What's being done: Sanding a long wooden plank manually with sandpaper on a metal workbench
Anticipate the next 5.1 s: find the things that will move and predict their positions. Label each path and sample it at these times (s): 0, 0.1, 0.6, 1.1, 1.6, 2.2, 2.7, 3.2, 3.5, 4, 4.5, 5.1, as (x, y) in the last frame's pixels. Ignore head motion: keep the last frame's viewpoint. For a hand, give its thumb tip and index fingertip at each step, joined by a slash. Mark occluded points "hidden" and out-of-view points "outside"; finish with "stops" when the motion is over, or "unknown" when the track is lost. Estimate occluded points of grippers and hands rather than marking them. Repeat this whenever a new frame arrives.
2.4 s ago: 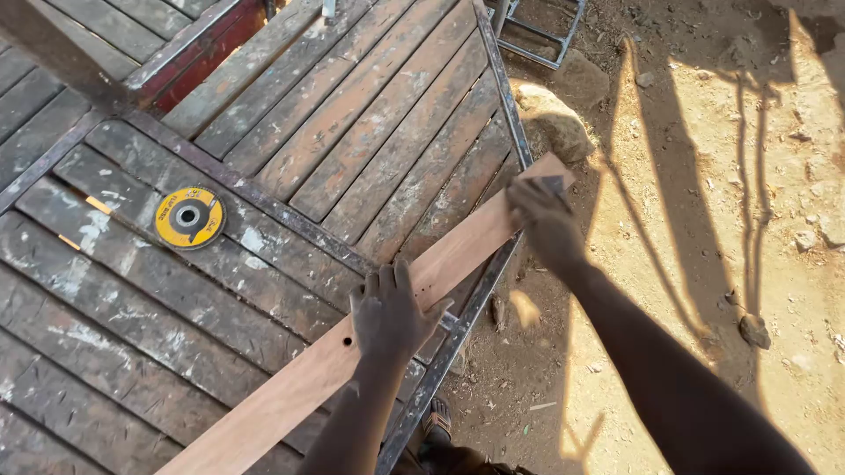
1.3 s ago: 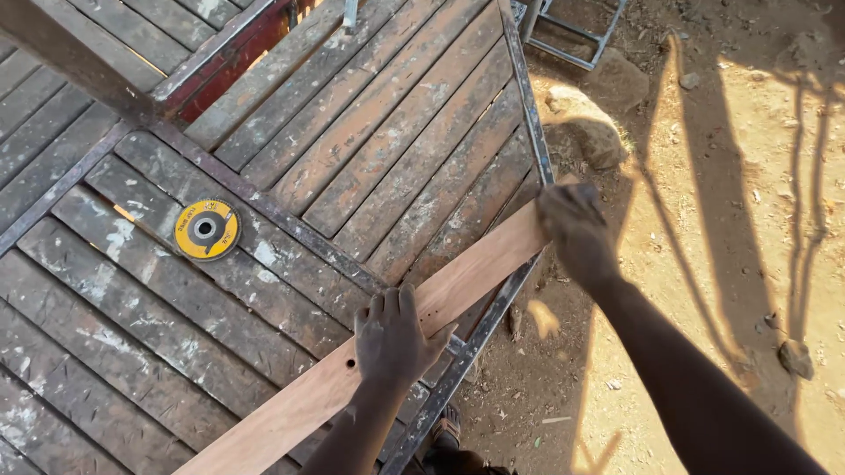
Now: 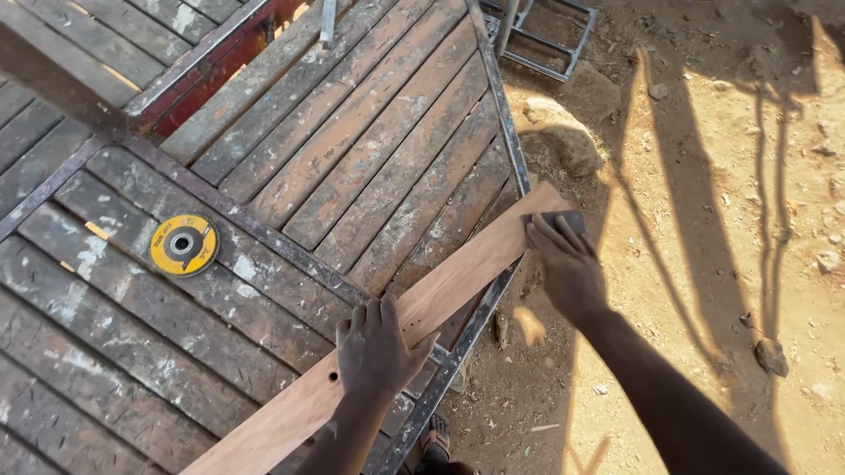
long wooden plank: (370, 336) (363, 341) (368, 339) (356, 352) (350, 355) (356, 347) (364, 340) (366, 337) (359, 340) (341, 357) (345, 355) (347, 354)
dark sandpaper sheet: (554, 224) (585, 203) (577, 219) (569, 224) (587, 203) (579, 200) (571, 224) (574, 197) (561, 197) (571, 188) (544, 205) (513, 221)
right hand: (540, 252)/(530, 232) (559, 219)/(551, 198) (553, 232)/(545, 215) (545, 245)/(536, 225) (561, 224)/(554, 197) (571, 232)/(563, 199) (557, 237)/(536, 218) (546, 220)/(539, 188) (526, 213)/(526, 194) (560, 215)/(540, 183) (538, 235)/(517, 209) (492, 247)/(480, 233)

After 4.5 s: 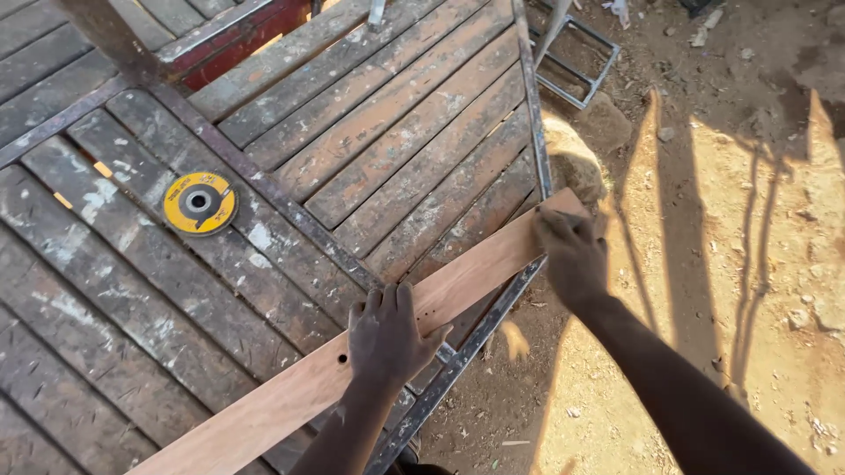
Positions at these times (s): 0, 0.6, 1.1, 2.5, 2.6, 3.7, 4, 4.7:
long wooden plank: (350, 343) (353, 342) (364, 335) (400, 308) (399, 308) (379, 324) (373, 328) (362, 334)
dark sandpaper sheet: (565, 222) (535, 232) (530, 255) (499, 295) (521, 293) (508, 267) (506, 274) (552, 217)
right hand: (555, 250)/(537, 222) (510, 255)/(500, 240) (532, 291)/(508, 264) (519, 286)/(518, 281) (535, 284)/(536, 281) (498, 269)/(509, 251) (505, 262)/(514, 254) (547, 239)/(550, 231)

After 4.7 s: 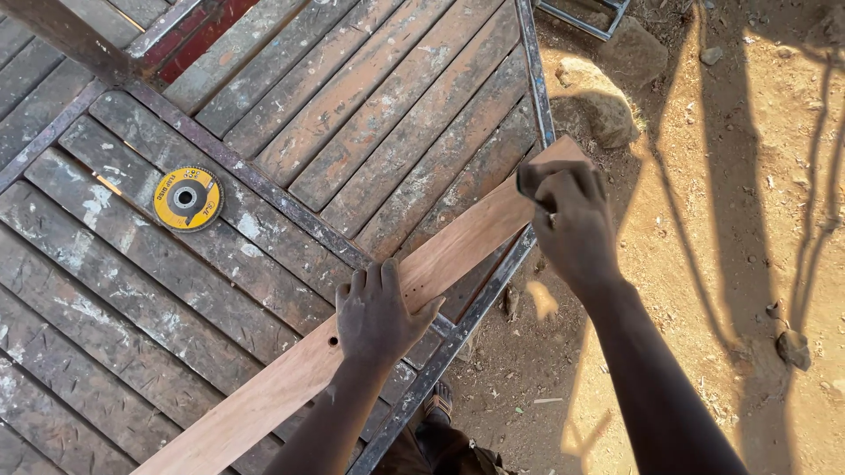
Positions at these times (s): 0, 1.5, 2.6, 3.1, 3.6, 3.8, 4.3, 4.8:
long wooden plank: (354, 317) (363, 310) (352, 319) (351, 319) (356, 312) (356, 311) (367, 305) (378, 296)
dark sandpaper sheet: (544, 178) (509, 222) (539, 185) (554, 169) (554, 170) (541, 187) (510, 235) (581, 173)
right hand: (541, 203)/(542, 194) (499, 255)/(484, 243) (535, 209)/(513, 185) (552, 193)/(537, 172) (552, 192)/(537, 164) (538, 205)/(516, 192) (505, 253)/(484, 234) (581, 182)/(556, 169)

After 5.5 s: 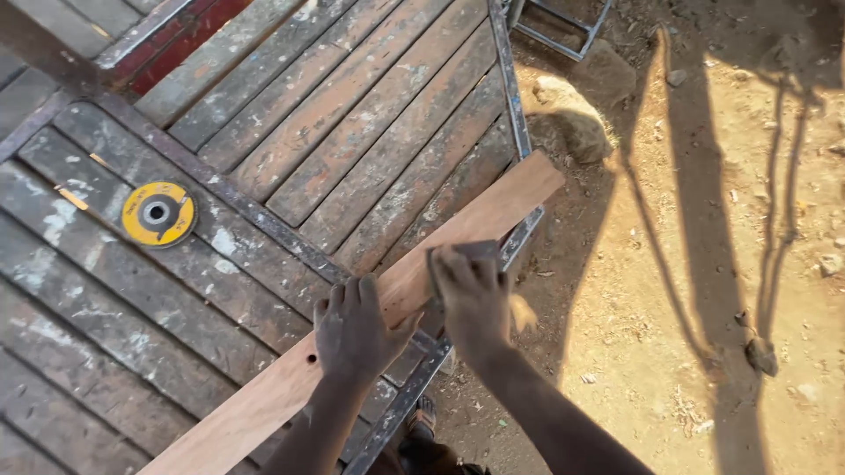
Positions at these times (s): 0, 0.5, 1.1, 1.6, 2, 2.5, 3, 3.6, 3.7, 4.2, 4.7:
long wooden plank: (343, 323) (272, 389) (241, 418) (231, 428) (219, 442) (222, 438) (217, 428) (183, 402) (182, 397) (253, 338) (307, 287)
dark sandpaper sheet: (462, 261) (398, 327) (291, 442) (494, 226) (228, 413) (478, 224) (318, 449) (427, 398) (418, 373) (397, 242) (462, 174)
left hand: (412, 322)/(371, 282) (361, 369)/(328, 321) outside/(169, 447) outside/(175, 444) outside/(166, 455) outside/(173, 446) outside/(170, 420) (246, 402)/(179, 370) (227, 379)/(182, 372) (284, 272)/(270, 295) (334, 296)/(291, 272)
right hand: (446, 279)/(433, 257) (388, 370)/(369, 350) (314, 455)/(273, 435) (508, 238)/(482, 220) (248, 434)/(229, 407) (463, 238)/(458, 219) (323, 463)/(294, 440) (437, 406)/(428, 383) (427, 385)/(415, 353) (400, 269)/(393, 239) (430, 191)/(428, 167)

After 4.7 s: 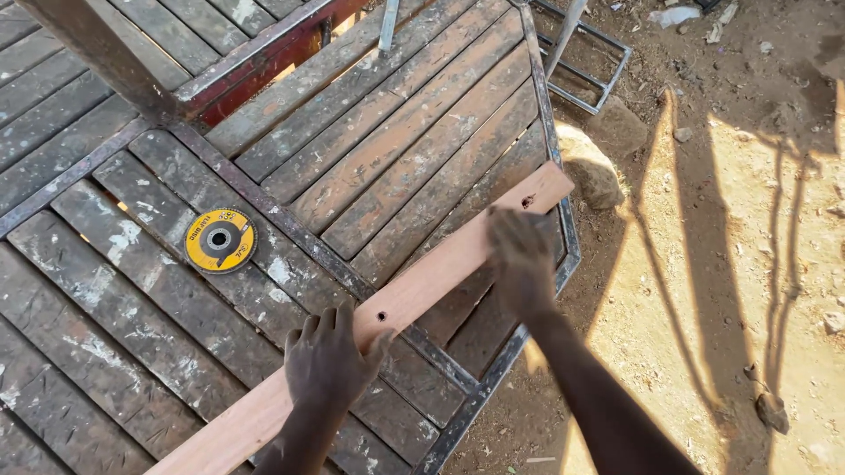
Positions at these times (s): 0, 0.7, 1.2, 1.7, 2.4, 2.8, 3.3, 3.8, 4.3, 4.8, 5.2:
long wooden plank: (363, 323) (369, 320) (357, 332) (356, 331) (356, 329) (356, 334) (351, 336) (348, 335) (354, 333) (362, 328) (373, 313)
dark sandpaper sheet: (522, 224) (564, 219) (573, 202) (557, 220) (546, 224) (568, 213) (554, 212) (566, 186) (545, 200) (559, 194) (540, 190)
right hand: (491, 238)/(488, 215) (523, 234)/(525, 209) (553, 222)/(554, 189) (541, 245)/(537, 204) (539, 245)/(526, 213) (568, 234)/(545, 199) (541, 233)/(540, 196) (560, 205)/(546, 174) (517, 210)/(538, 184) (544, 223)/(550, 177) (532, 219)/(546, 178)

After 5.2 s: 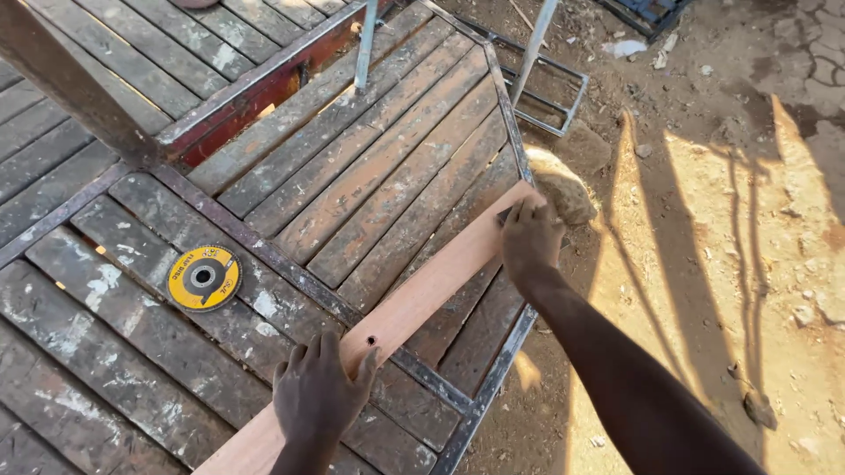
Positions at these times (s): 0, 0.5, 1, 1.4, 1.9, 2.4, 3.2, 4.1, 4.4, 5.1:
long wooden plank: (363, 340) (367, 337) (365, 337) (363, 337) (359, 345) (364, 338) (365, 343) (348, 350) (336, 369) (327, 375)
dark sandpaper sheet: (518, 214) (510, 226) (528, 207) (532, 201) (533, 195) (508, 224) (428, 306) (406, 322) (425, 289) (479, 232)
left hand: (375, 351)/(337, 351) (376, 351)/(336, 344) (371, 352)/(334, 353) (371, 352)/(333, 357) (373, 350)/(338, 348) (373, 352)/(335, 354) (369, 352)/(330, 329) (363, 345)/(337, 344) stops
right hand: (511, 241)/(522, 202) (485, 237)/(505, 209) (524, 233)/(510, 195) (509, 218)/(514, 186) (518, 206)/(526, 183) (510, 240)/(499, 208) (414, 341)/(385, 306) (398, 356)/(368, 322) (425, 296)/(412, 291) (465, 255)/(464, 229)

